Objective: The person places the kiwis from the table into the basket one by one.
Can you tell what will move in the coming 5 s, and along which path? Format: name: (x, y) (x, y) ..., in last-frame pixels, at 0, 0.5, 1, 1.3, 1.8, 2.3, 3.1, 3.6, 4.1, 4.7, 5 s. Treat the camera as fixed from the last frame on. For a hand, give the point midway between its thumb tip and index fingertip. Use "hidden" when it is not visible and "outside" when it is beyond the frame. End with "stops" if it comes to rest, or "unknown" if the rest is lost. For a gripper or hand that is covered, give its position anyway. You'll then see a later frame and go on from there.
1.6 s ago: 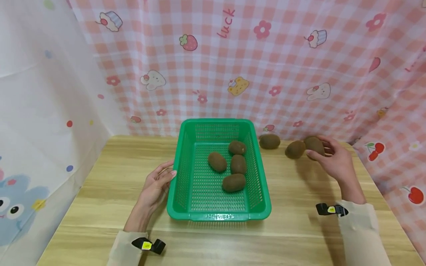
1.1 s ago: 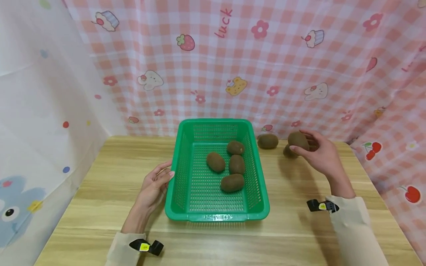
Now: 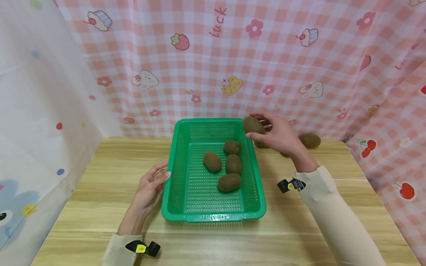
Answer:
brown kiwi: (253, 126) (238, 128) (228, 132) (216, 159) stops
right hand: (246, 125) (231, 127) (223, 130) (223, 130) (230, 127) (241, 126) (261, 129) (273, 133) (280, 139) (284, 144) (283, 142)

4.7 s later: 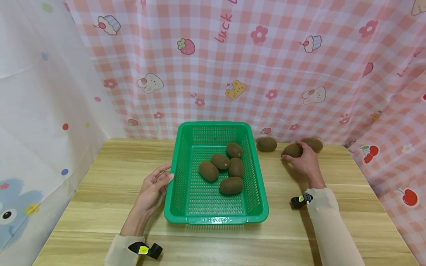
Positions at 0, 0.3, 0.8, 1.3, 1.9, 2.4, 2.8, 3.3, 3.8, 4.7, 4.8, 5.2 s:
brown kiwi: (292, 151) (291, 149) (286, 146) (281, 141) (267, 132) (252, 128) (243, 126) (233, 128) (194, 151) stops
right hand: (286, 147) (285, 146) (281, 142) (274, 138) (261, 130) (247, 127) (237, 124) (227, 127) (231, 127) (258, 127) (261, 127) (277, 129)

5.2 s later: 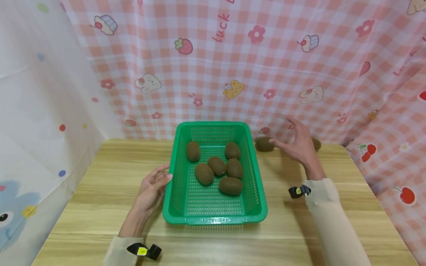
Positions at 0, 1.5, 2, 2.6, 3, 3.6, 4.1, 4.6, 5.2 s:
brown kiwi: (315, 144) (310, 143) (310, 142) (310, 141) (309, 142) (299, 140) (286, 135) (270, 131) (249, 128)
right hand: (275, 128) (303, 141) (304, 141) (304, 138) (303, 138) (293, 136) (280, 133) (263, 128) (242, 126)

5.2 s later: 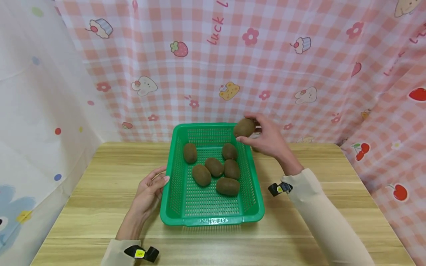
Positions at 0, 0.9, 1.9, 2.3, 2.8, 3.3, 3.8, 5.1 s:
brown kiwi: (244, 129) (224, 134) (210, 154) stops
brown kiwi: (256, 149) (256, 149) (256, 149) (256, 149) (256, 149) (259, 142) (259, 142) (262, 138)
right hand: (238, 127) (221, 132) (239, 126) (249, 129) (256, 134) (256, 140) (256, 141) (258, 136)

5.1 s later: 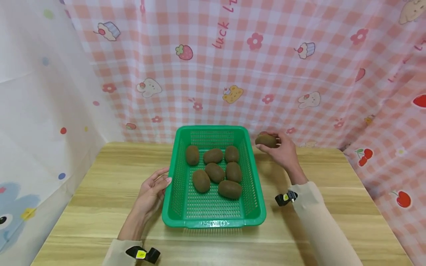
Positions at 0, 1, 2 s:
brown kiwi: (266, 141) (242, 151) (216, 176)
right hand: (260, 139) (237, 149) (213, 174)

